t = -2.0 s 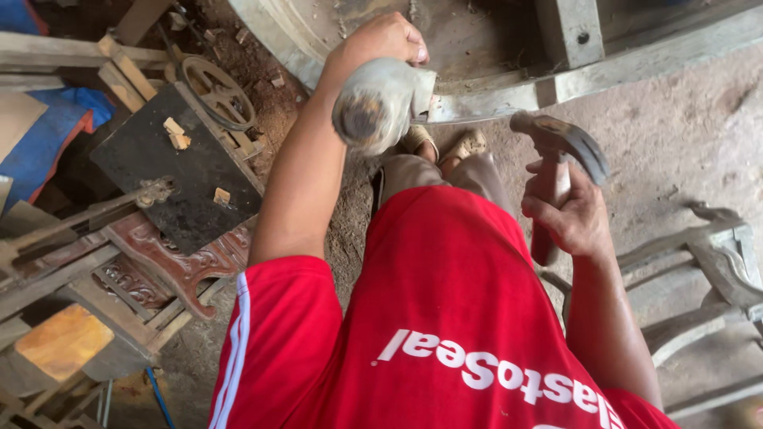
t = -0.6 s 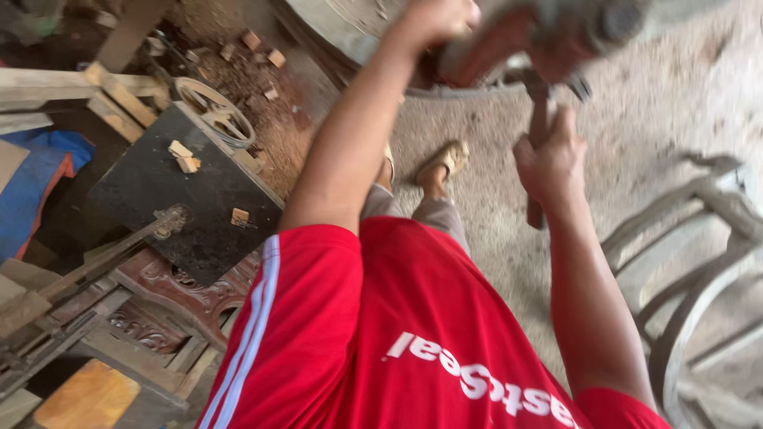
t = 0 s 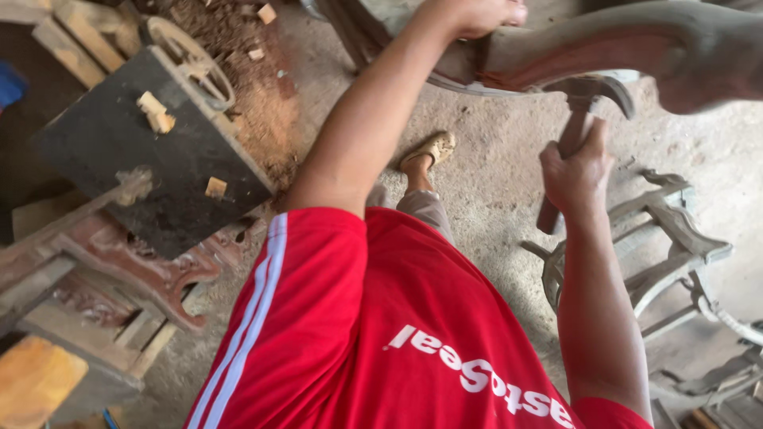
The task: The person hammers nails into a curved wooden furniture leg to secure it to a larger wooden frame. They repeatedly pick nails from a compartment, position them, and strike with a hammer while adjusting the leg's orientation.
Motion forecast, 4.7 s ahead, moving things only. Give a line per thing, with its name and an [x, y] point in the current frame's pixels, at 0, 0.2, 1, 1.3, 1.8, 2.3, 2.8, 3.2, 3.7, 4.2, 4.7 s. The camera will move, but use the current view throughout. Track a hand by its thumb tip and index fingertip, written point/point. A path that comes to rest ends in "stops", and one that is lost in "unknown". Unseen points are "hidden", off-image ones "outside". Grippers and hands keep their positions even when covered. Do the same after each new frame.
claw hammer with wooden handle: [575, 133] [558, 141] [511, 229] [508, 238] [492, 249] [495, 241] [500, 234] [519, 242] [482, 245] [452, 225] [445, 213]
left hand: [521, 15]/[503, 21] [508, 21]/[490, 22] [495, 13]/[486, 7] [507, 17]/[498, 7] [505, 23]/[491, 16] [513, 25]/[496, 26] outside outside outside outside outside
right hand: [554, 145]/[580, 125] [541, 155]/[566, 141] [500, 233]/[517, 218] [497, 240]/[514, 225] [480, 252]/[497, 240] [482, 245]/[498, 235] [491, 243]/[502, 233] [514, 240]/[522, 236] [477, 239]/[481, 243] [443, 214]/[453, 221] [433, 202]/[450, 208]

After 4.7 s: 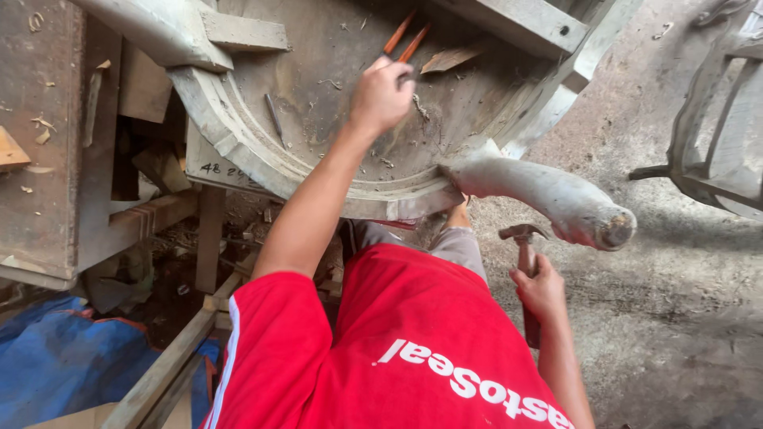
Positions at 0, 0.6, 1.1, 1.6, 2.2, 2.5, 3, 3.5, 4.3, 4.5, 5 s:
claw hammer with wooden handle: [527, 268] [512, 283] [527, 295] [524, 278] [512, 279] [525, 272] [625, 181] [573, 94] [485, 114] [476, 103] [478, 101]
orange-handled pincers: [397, 54] [356, 33] [334, 85] [327, 81] [318, 76] [318, 76] [318, 76] [318, 76] [318, 76] hidden hidden
left hand: [408, 78]/[409, 68] [401, 53]/[389, 42] [346, 32]/[333, 37] [363, 69]/[367, 77] [411, 128]/[414, 129] [439, 144]/[457, 143] [424, 133]/[421, 127] [437, 137]/[435, 135] [436, 148]/[429, 129] stops
right hand: [511, 269]/[528, 259] [502, 293]/[516, 284] [514, 302]/[529, 299] [513, 291]/[526, 287] [501, 291]/[517, 284] [515, 284]/[525, 280] [608, 210]/[619, 198] [565, 128]/[573, 70] [507, 137]/[479, 92] [498, 130]/[469, 81] [500, 122]/[470, 79]

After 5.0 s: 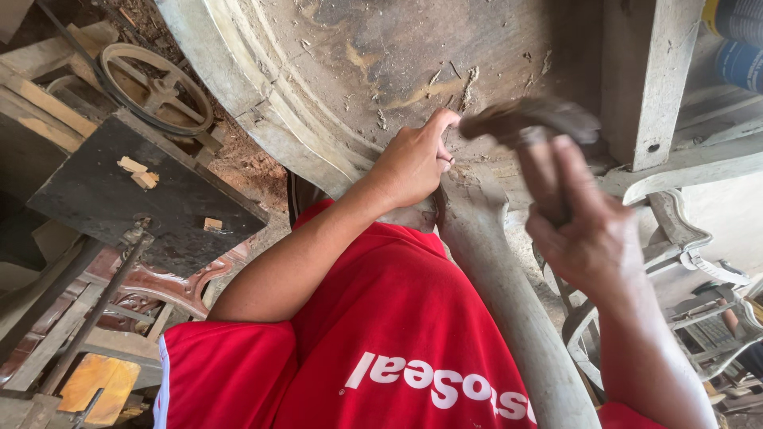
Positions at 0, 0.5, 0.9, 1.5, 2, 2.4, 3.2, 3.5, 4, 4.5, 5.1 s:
claw hammer with wooden handle: [540, 170] [536, 177] [555, 169] [579, 162] [575, 146] [597, 132] [552, 155] [612, 140] [561, 149] [607, 137] [561, 122]
left hand: [446, 161]/[455, 123] [445, 158]/[455, 127] [443, 154]/[453, 125] [461, 291]/[505, 256] [538, 344]/[540, 306] [545, 340]/[545, 306] [537, 357]/[540, 302] [541, 359]/[545, 304] [547, 369]/[546, 308] [530, 379]/[542, 303] [563, 324]/[550, 303]
right hand: [536, 209]/[559, 143] [548, 210]/[559, 140] [543, 210]/[565, 138] [562, 214]/[602, 158] [556, 209]/[604, 139] [569, 205]/[609, 139] [558, 213]/[580, 133] [584, 201]/[578, 156] [564, 212]/[591, 155] [586, 201]/[639, 126] [573, 174]/[590, 105]

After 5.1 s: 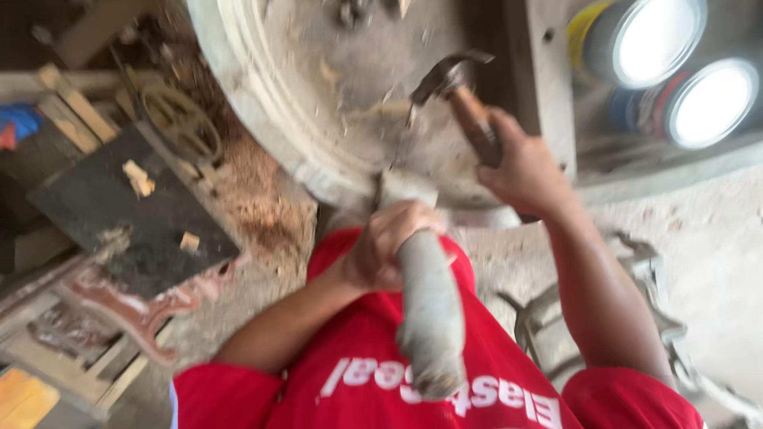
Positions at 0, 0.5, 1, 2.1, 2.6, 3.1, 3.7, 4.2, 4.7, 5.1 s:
claw hammer with wooden handle: [472, 117] [450, 99] stops
orange-handled pincers: hidden [372, 25] hidden [403, 131] [413, 126] [405, 137] [425, 133] [410, 12] stops
left hand: [455, 252]/[439, 222] [443, 213]/[407, 213] [436, 208]/[402, 210] [437, 207]/[396, 212] [433, 221]/[395, 217] [433, 206]/[404, 215] [444, 200]/[404, 196] [422, 204]/[394, 201] [439, 222]/[406, 204] [439, 221]/[406, 203]

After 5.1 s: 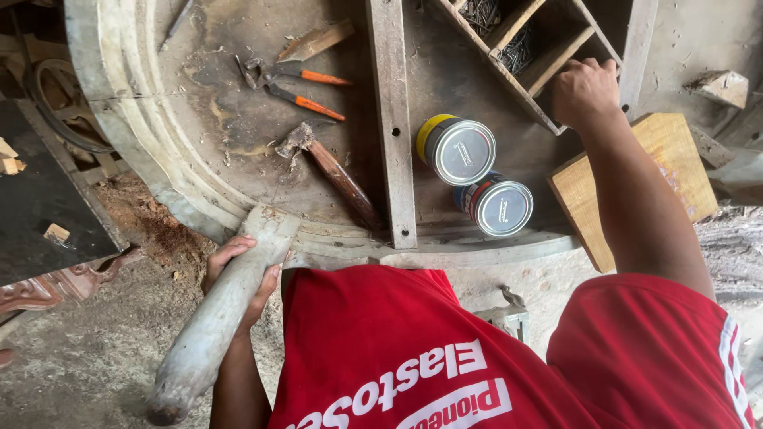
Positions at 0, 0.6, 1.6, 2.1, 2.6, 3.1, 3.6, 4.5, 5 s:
thin metal nail: hidden hidden hidden hidden hidden [212, 191] [193, 190] [220, 190] [210, 188]
left hand: [276, 267]/[243, 249] [277, 268]/[245, 250] [277, 267]/[244, 247] [272, 252]/[233, 237] [275, 262]/[236, 244] [274, 276]/[237, 245] [260, 279]/[233, 243] [264, 283]/[241, 246] [264, 285]/[241, 245]

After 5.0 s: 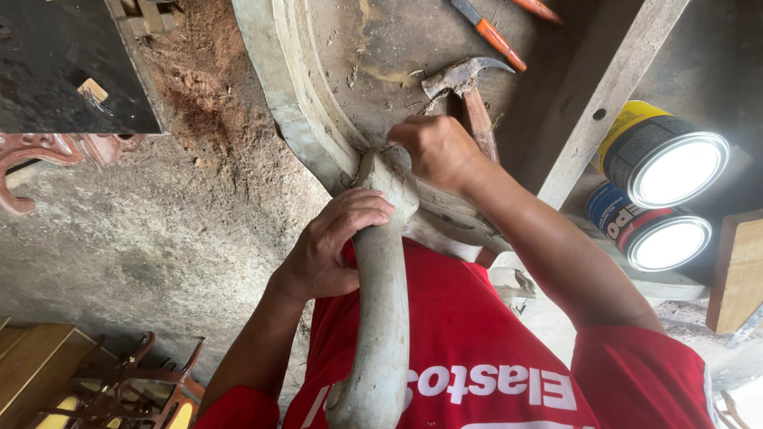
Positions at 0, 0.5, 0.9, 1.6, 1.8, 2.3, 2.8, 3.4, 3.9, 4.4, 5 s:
claw hammer with wooden handle: [476, 112] [476, 112] [476, 112] [472, 121] [480, 117] [452, 90] [436, 78] [489, 153] [494, 159] [488, 170] [486, 170]
thin metal nail: [387, 147] [398, 126] [398, 126] [408, 52] [392, 51] hidden hidden [408, 155] [431, 156] [439, 148] [427, 154]
left hand: [394, 273]/[386, 222] [350, 244]/[389, 213] [358, 148]/[372, 139] [368, 33]/[371, 44] [366, 36]/[368, 40] [373, 35]/[368, 36] [368, 25]/[367, 30] [373, 118]/[379, 124] [378, 143]/[381, 145] [399, 149]/[395, 146] [392, 151]/[386, 149]
right hand: [403, 141]/[387, 139] [433, 136]/[429, 108] [408, 203]/[404, 176] [467, 163]/[493, 132] [473, 158]/[503, 132] [460, 126]/[471, 88] [447, 111]/[456, 64] [483, 188]/[507, 136] [490, 197]/[512, 143] [482, 209]/[508, 150] [475, 198]/[521, 129]

